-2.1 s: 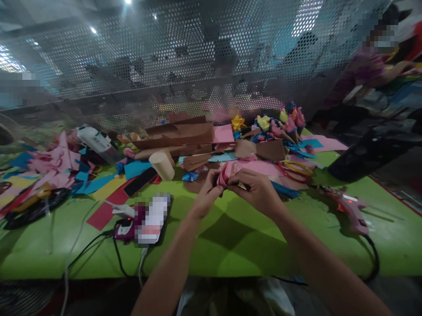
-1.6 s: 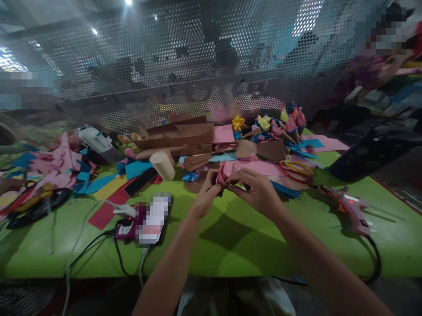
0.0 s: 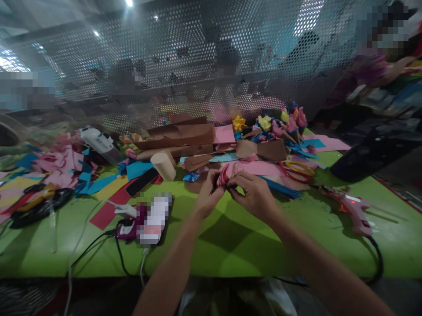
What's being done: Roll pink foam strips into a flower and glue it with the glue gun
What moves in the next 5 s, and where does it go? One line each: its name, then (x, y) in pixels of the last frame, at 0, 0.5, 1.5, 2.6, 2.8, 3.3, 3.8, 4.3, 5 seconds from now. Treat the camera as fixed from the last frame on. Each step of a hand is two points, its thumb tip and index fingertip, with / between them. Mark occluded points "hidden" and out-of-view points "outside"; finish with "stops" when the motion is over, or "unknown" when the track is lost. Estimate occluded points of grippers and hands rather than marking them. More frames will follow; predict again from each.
left hand: (227, 186)/(223, 179) (225, 189)/(224, 180) (221, 180)/(221, 177) (225, 193)/(224, 169) (227, 189)/(225, 167) (225, 186)/(226, 169) (231, 190)/(229, 174) (233, 186)/(232, 175) (227, 187)/(230, 178)
right hand: (231, 186)/(226, 190) (231, 186)/(227, 190) (226, 187)/(224, 190) (228, 185)/(224, 188) (227, 186)/(224, 189) (232, 181)/(234, 180) (235, 178)/(234, 179) (234, 180)/(232, 182) (233, 181)/(230, 184)

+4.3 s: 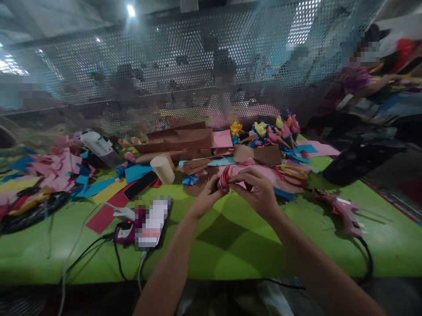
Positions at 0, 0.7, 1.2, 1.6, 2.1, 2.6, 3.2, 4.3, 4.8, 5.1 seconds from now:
left hand: (231, 189)/(230, 179) (225, 190)/(228, 181) (223, 191)/(226, 180) (224, 192)/(226, 180) (222, 194)/(225, 185) (222, 191)/(227, 180) (223, 190)/(227, 177) (224, 188)/(226, 176) (223, 189)/(225, 177) (224, 192)/(226, 177)
right hand: (232, 183)/(230, 185) (231, 184)/(228, 187) (229, 186)/(227, 189) (228, 188)/(224, 190) (229, 189)/(226, 191) (229, 188)/(225, 190) (229, 189)/(225, 191) (230, 190)/(226, 193) (228, 189)/(225, 190) (230, 186)/(226, 189)

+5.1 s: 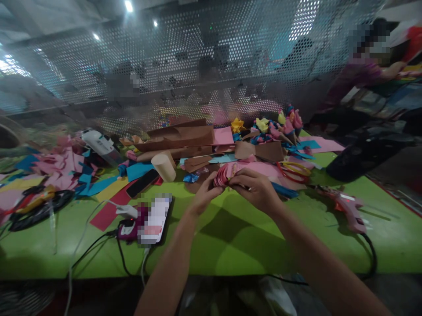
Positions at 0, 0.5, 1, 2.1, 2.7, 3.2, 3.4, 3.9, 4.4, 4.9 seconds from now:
left hand: (225, 189)/(227, 174) (222, 187)/(225, 178) (223, 188)/(226, 176) (228, 189)/(228, 180) (227, 189)/(228, 181) (227, 188)/(228, 182) (225, 189)/(228, 177) (224, 189)/(228, 174) (224, 189)/(226, 175) (225, 188)/(225, 178)

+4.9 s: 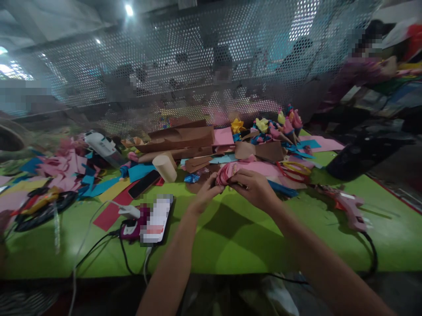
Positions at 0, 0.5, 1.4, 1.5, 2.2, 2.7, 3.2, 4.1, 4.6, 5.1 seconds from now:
left hand: (225, 188)/(225, 178) (225, 186)/(223, 181) (224, 189)/(224, 181) (225, 187)/(223, 182) (225, 189)/(223, 181) (226, 190)/(225, 182) (226, 189)/(224, 181) (225, 188)/(221, 170) stops

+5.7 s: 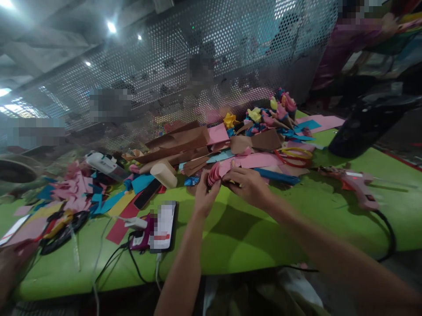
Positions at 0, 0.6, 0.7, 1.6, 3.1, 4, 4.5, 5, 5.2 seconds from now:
pink hot glue gun: (355, 183) (355, 183) (355, 183) (355, 183) (381, 184) (265, 191) (247, 188) stops
right hand: (226, 181)/(221, 184) (225, 183)/(218, 185) (225, 183)/(218, 184) (225, 184)/(217, 185) (366, 198)/(357, 186) (265, 195)/(264, 201) (251, 194)/(262, 200) (252, 192)/(270, 202) (252, 193)/(275, 203)

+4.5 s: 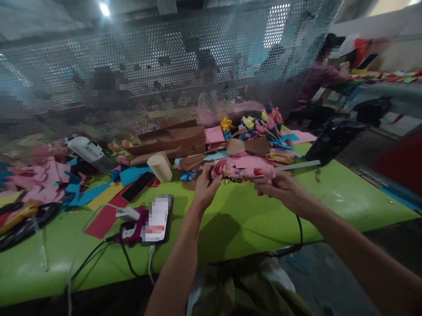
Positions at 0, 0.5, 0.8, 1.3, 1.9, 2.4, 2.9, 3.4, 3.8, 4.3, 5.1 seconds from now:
pink hot glue gun: (256, 174) (254, 172) (256, 172) (255, 173) (286, 166) (341, 173) (331, 181) stops
right hand: (252, 184)/(259, 192) (252, 184)/(264, 194) (252, 183)/(270, 194) (252, 183)/(273, 195) (274, 174)/(275, 186) (325, 176)/(329, 181) (327, 177)/(329, 181) (230, 177)/(226, 179) (225, 177)/(218, 177) (225, 177)/(221, 180) (228, 179)/(223, 183)

